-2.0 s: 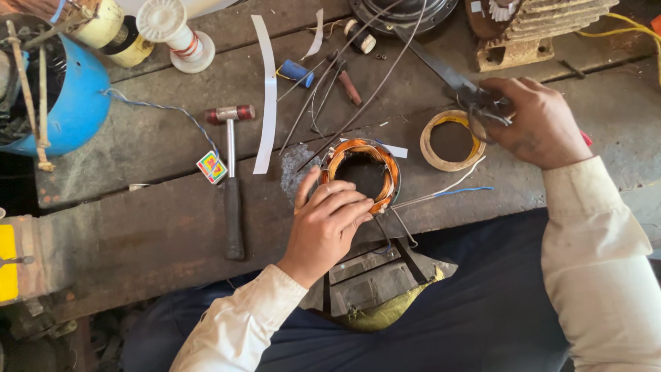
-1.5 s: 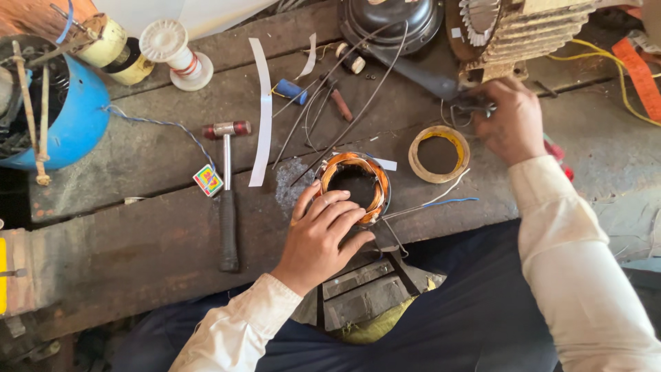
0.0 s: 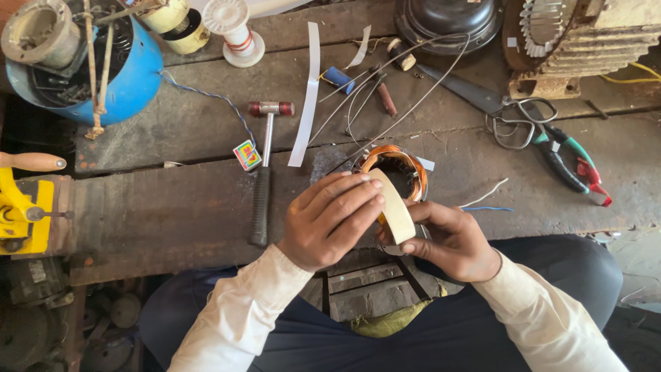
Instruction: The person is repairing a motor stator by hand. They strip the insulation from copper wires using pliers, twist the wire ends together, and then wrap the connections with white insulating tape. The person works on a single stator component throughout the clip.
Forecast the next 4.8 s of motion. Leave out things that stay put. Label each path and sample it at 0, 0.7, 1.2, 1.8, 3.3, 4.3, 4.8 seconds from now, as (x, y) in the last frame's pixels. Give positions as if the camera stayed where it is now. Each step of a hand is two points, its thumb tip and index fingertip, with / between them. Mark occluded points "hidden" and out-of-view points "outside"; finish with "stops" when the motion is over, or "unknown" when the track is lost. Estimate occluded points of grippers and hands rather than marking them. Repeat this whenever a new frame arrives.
large metal scissors: (498, 106) (498, 106) (498, 106) (498, 106) (501, 103) (484, 290) (472, 221)
roll of masking tape: (390, 207) (416, 193) (414, 198) (418, 196) (409, 177) (440, 150) (443, 133)
strip of white tape: hidden hidden hidden hidden (439, 154) (477, 132) (484, 105)
left hand: (378, 206)/(377, 191) (395, 214)/(397, 196) (395, 213)/(389, 206) (397, 210)/(399, 198) (446, 137)/(430, 136) (483, 109)/(468, 116) (482, 81)/(473, 88)
right hand: (405, 249)/(394, 226) (407, 232)/(412, 201) (409, 241)/(407, 204) (409, 236)/(411, 201) (526, 151)/(537, 103) (529, 316)/(425, 293) (462, 238)/(434, 234)

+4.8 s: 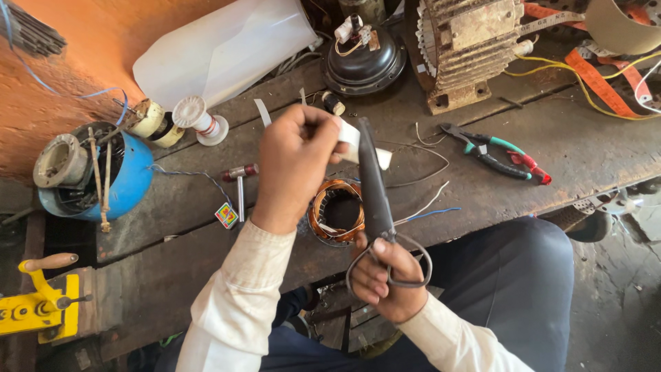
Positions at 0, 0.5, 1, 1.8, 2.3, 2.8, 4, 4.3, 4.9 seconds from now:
large metal scissors: (380, 225) (425, 145) (411, 149) stops
roll of masking tape: (368, 157) (359, 171) stops
strip of white tape: (348, 134) (307, 181) (278, 203) (311, 216) (320, 227) (329, 222) (345, 233) (350, 234) (353, 232)
left hand: (337, 119)/(338, 124) (294, 187)/(297, 183) (264, 213)/(269, 208) (296, 227)/(300, 221) (304, 232)/(306, 230) (323, 243)/(320, 232) (331, 254)/(333, 242) stops
right hand: (381, 241)/(360, 243) (426, 163)/(436, 129) (386, 226)/(386, 213) (350, 307)/(345, 281) (361, 275)/(362, 260) (365, 253)/(364, 245) (358, 230)/(362, 219) (366, 231)/(372, 225) (365, 230)/(374, 224)

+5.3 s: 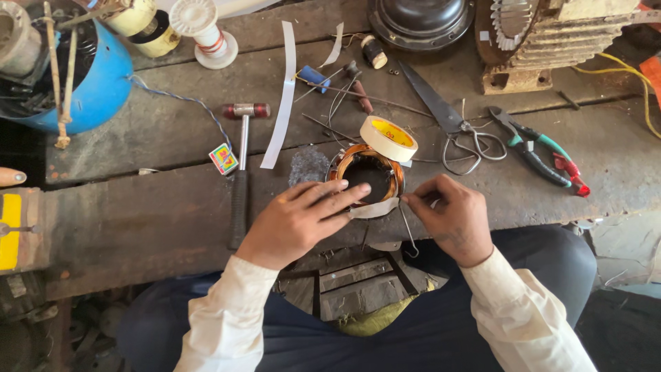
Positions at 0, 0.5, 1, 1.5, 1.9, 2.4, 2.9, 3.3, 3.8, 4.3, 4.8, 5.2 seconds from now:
roll of masking tape: (388, 138) (388, 138) (388, 138) (388, 138) (388, 138) (388, 138) (388, 138) (388, 138) (388, 138) (399, 136) (407, 146) (415, 129)
copper-wound motor stator: (367, 178) (369, 179) (369, 179) (369, 183) (376, 181) (374, 178) (371, 180) (372, 184) (378, 182) (384, 172) stops
left hand: (336, 223)/(344, 214) (369, 221)/(373, 199) (365, 218)/(372, 207) (366, 220)/(373, 205) (367, 220)/(371, 213) (362, 217)/(362, 208) (366, 218)/(367, 206) (367, 220)/(366, 212) (358, 206)/(355, 188) (359, 156)/(350, 131) (378, 151)/(376, 140) (381, 143)/(374, 123)
right hand: (404, 199)/(420, 195) (385, 220)/(381, 202) (384, 219)/(380, 196) (400, 214)/(381, 197) (403, 214)/(388, 202) (411, 215)/(395, 200) (392, 215)/(383, 200) (393, 217)/(382, 201) (434, 160)/(434, 132) (419, 178)/(417, 152) (420, 187)/(407, 169) (429, 168)/(426, 155)

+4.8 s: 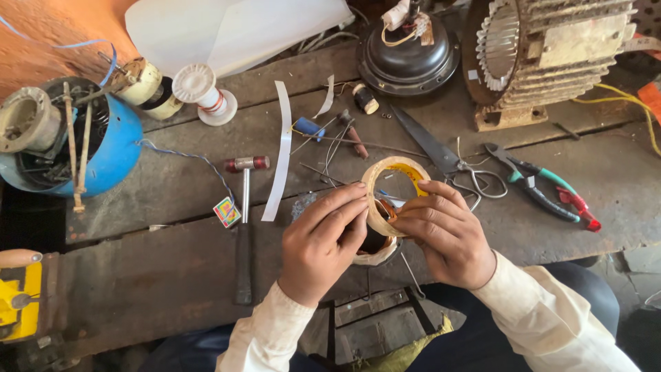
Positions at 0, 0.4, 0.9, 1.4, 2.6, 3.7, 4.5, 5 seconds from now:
roll of masking tape: (398, 194) (404, 179) (385, 212) (411, 235) (453, 203) (457, 217) stops
copper-wound motor stator: (370, 231) (370, 231) (370, 231) (370, 231) (370, 231) (370, 226) (358, 221) (359, 215)
strip of white tape: hidden hidden hidden (365, 226) (359, 205) (448, 177) (372, 238) (373, 242)
left hand: (365, 207)/(361, 199) (367, 201)/(357, 183) (358, 198)/(349, 199) (341, 214)/(345, 216) (345, 200)/(337, 196) (392, 240)/(360, 216) (365, 279)/(355, 234) (361, 250)/(352, 251)
right hand: (414, 235)/(398, 221) (422, 215)/(416, 205) (384, 261)/(384, 214) (418, 231)/(403, 209) (454, 188)/(455, 171) (471, 169)/(472, 170) (394, 234)/(398, 227) (392, 240)/(396, 233)

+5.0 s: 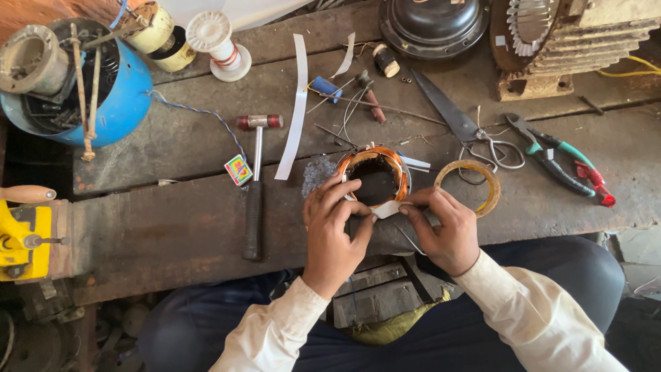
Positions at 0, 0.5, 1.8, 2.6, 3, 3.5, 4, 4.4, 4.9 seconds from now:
strip of white tape: (385, 209) (391, 212) (413, 211) (417, 198) (416, 200) (421, 210) (392, 221) stops
left hand: (372, 217)/(363, 217) (377, 224)/(368, 226) (383, 222)/(386, 207) (390, 222)/(389, 202) (395, 222)/(384, 207) (387, 222)/(387, 206) (321, 191)/(315, 183) (348, 198)/(346, 185) (371, 217)/(369, 191)
right hand: (405, 208)/(409, 201) (408, 206)/(413, 198) (409, 217)/(398, 196) (411, 208)/(397, 193) (406, 207)/(393, 192) (405, 209)/(392, 198) (378, 168)/(385, 134) (381, 165)/(377, 141) (381, 164)/(381, 140)

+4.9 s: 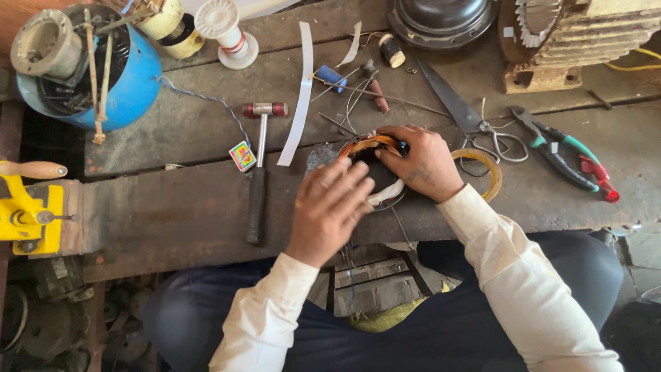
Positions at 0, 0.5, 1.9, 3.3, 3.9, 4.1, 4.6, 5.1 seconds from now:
roll of masking tape: (473, 176) (473, 176) (473, 176) (473, 176) (477, 181) (459, 166) (348, 186) (371, 195)
copper-wound motor stator: (374, 173) (372, 172) (372, 175) (382, 190) stops
left hand: (368, 205)/(367, 180) (364, 206)/(349, 167) (406, 236)/(393, 222) (291, 188)/(297, 132) (315, 180)/(308, 156) (319, 179)/(312, 158) (362, 229)/(311, 148) (380, 241)/(335, 172)
right hand: (380, 153)/(381, 130) (374, 156)/(384, 127) (376, 154)/(386, 138) (398, 194)/(419, 169) (453, 213)/(463, 193) (458, 194)/(463, 182) (384, 217)/(365, 204) (390, 235)/(380, 222)

